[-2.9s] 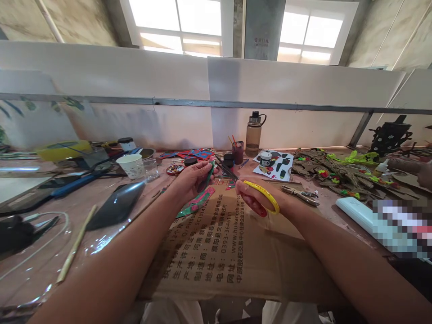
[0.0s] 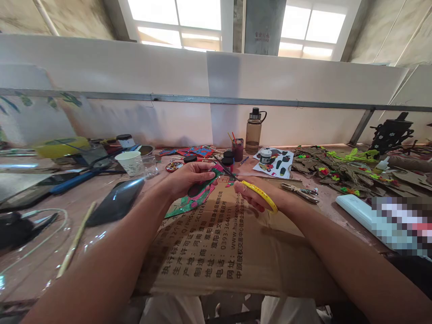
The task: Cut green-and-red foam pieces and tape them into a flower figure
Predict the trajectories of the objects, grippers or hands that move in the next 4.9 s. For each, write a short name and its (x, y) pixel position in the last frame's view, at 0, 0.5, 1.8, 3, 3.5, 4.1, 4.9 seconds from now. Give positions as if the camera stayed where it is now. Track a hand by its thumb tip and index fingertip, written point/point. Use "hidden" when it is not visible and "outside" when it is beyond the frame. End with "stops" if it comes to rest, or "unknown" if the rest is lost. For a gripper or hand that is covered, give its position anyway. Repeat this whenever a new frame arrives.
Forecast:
scissors with yellow and red handles: (246, 184) (247, 185) hidden (246, 185) (246, 184) (245, 184) (246, 174)
rounded green-and-red foam strip: (204, 182) (204, 182) (209, 185) (208, 186) (208, 186) (207, 187) (229, 189)
left hand: (217, 178)/(218, 172) (216, 179)/(215, 175) (226, 175)/(218, 182) (225, 176)/(220, 184) (224, 176)/(221, 184) (223, 177)/(221, 181) (237, 195)/(232, 181)
right hand: (229, 185)/(243, 196) (237, 177)/(237, 198) unknown

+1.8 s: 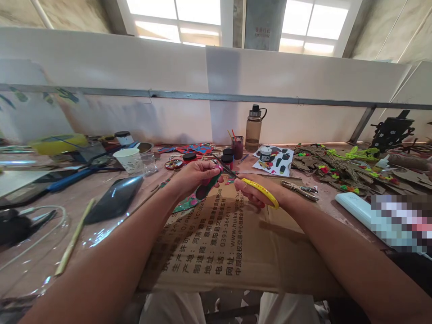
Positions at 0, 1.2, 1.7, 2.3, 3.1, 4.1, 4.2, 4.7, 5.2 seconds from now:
scissors with yellow and red handles: hidden (245, 183) (246, 182) (245, 182) (246, 172) (248, 175) (247, 176) (249, 175) (246, 173)
rounded green-and-red foam strip: (208, 183) (207, 184) (207, 184) (206, 184) (229, 187) (201, 153) (202, 153) (214, 162) (210, 159)
left hand: (225, 172)/(217, 179) (224, 173)/(220, 182) (224, 174)/(220, 182) (222, 174)/(221, 178) (237, 193)/(232, 179) (210, 157)/(206, 157) (212, 158)/(208, 158) (224, 168)/(221, 167) (220, 165)/(215, 165)

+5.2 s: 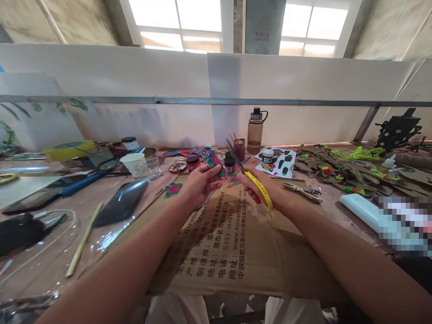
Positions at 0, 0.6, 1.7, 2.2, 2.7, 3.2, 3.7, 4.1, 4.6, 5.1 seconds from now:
left hand: (222, 168)/(217, 168) (221, 169)/(215, 168) (219, 164)/(215, 166) (221, 164)/(216, 167) (222, 164)/(216, 168) (221, 164)/(214, 168) (220, 165)/(211, 169) (219, 164)/(211, 168) (214, 161)/(212, 164) (219, 163)/(218, 164)
right hand: (234, 175)/(241, 179) (238, 192)/(241, 182) (230, 185)/(243, 192) (230, 185)/(243, 193) (230, 185)/(240, 194) (230, 184)/(242, 193) (230, 185)/(247, 194) stops

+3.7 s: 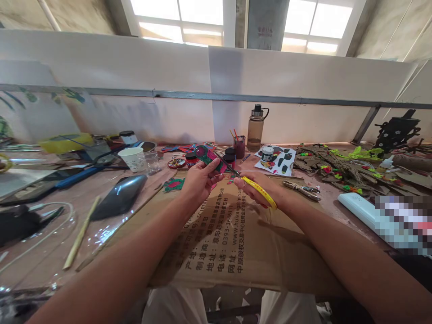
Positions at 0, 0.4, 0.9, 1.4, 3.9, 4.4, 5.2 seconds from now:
rounded green-and-red foam strip: (209, 158) (210, 158) (211, 160) (214, 161) (221, 165) (222, 166) (224, 169)
left hand: (220, 161)/(211, 165) (220, 160)/(211, 164) (214, 157)/(212, 160) (219, 160)/(218, 160) (220, 159)/(218, 160) (220, 160)/(219, 159) (225, 161)/(223, 162)

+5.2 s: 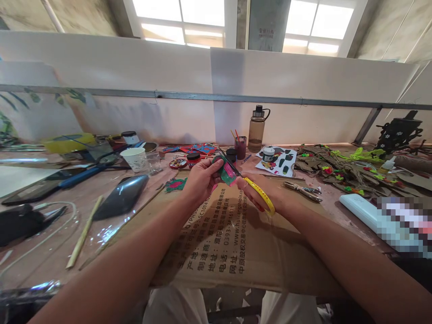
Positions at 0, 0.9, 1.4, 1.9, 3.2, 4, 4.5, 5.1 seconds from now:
rounded green-and-red foam strip: (225, 170) (230, 176) (228, 177) (226, 178) (218, 177) (216, 179) stops
left hand: (227, 162)/(225, 163) (231, 166)/(228, 167) (231, 166)/(228, 167) (231, 165)/(228, 165) (228, 164)/(227, 163) (229, 167)/(225, 169) (230, 168)/(225, 171) (231, 170)/(225, 174)

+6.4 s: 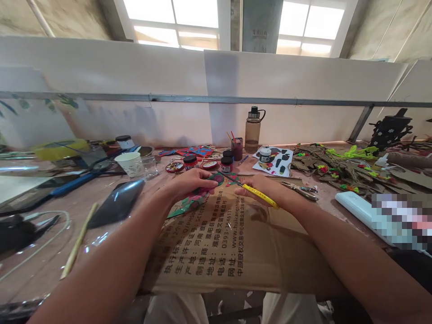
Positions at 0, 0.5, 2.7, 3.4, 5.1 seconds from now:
scissors with yellow and red handles: (252, 186) (257, 189) (286, 190) stops
rounded green-and-red foam strip: (210, 181) (207, 175) (232, 187) (226, 219) (209, 215)
jagged green-and-red foam piece: (169, 188) (169, 188) (169, 188) (169, 188) (167, 175)
left hand: (221, 187)/(212, 190) (218, 173)/(214, 173) (212, 160)/(213, 170) (186, 146)/(182, 148) (179, 169)/(173, 176)

